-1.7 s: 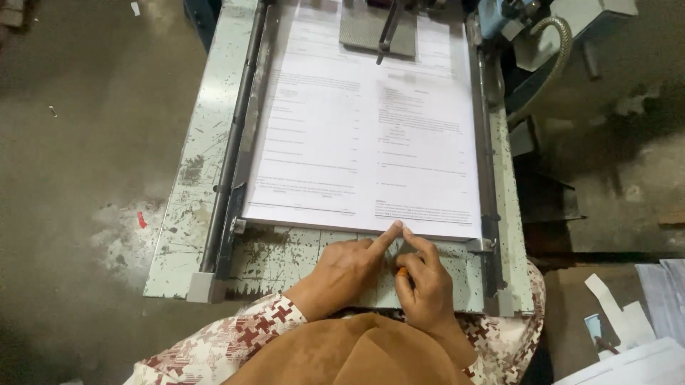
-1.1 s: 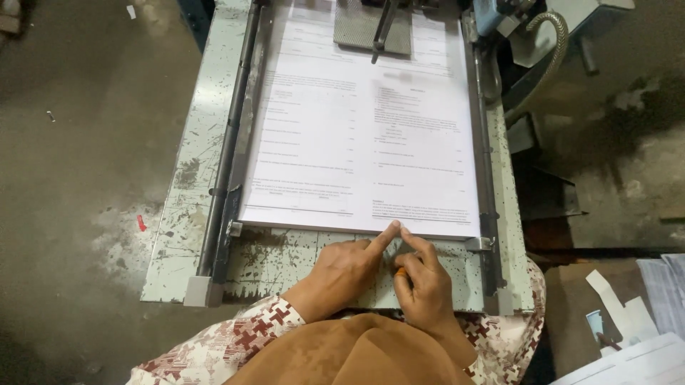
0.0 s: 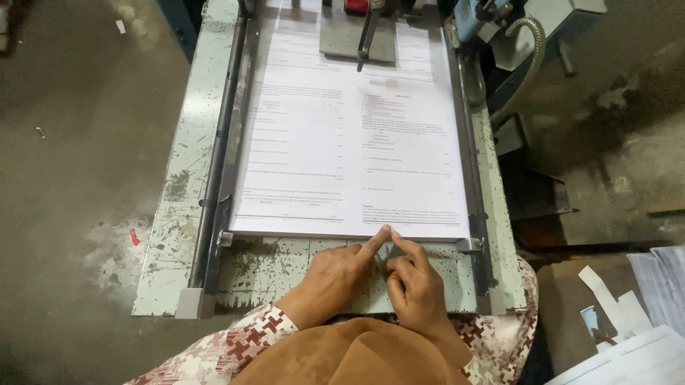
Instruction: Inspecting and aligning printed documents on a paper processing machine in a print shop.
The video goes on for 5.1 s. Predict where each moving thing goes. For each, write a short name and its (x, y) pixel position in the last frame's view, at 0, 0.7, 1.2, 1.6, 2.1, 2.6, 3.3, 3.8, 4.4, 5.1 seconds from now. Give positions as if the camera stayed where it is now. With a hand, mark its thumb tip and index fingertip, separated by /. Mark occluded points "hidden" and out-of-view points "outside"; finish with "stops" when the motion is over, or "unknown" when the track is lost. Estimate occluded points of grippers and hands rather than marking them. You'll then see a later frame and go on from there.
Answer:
left hand: (362, 265)/(385, 230) (363, 262)/(385, 229) (359, 264)/(385, 229) (360, 266)/(386, 229) (362, 270)/(386, 228) (378, 259)/(394, 238) (382, 252)/(389, 235) stops

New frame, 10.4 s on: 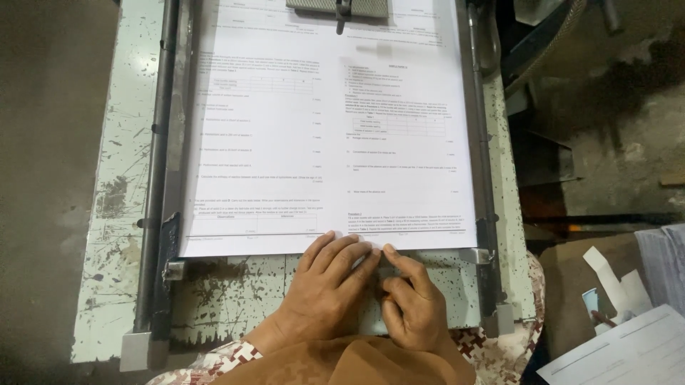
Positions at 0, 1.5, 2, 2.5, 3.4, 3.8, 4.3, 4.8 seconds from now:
left hand: (366, 277)/(377, 253) (367, 279)/(377, 253) (368, 280)/(378, 253) (365, 276)/(377, 252) (366, 275)/(378, 252) (365, 274)/(377, 252) (366, 278)/(377, 253) (372, 269)/(362, 244)

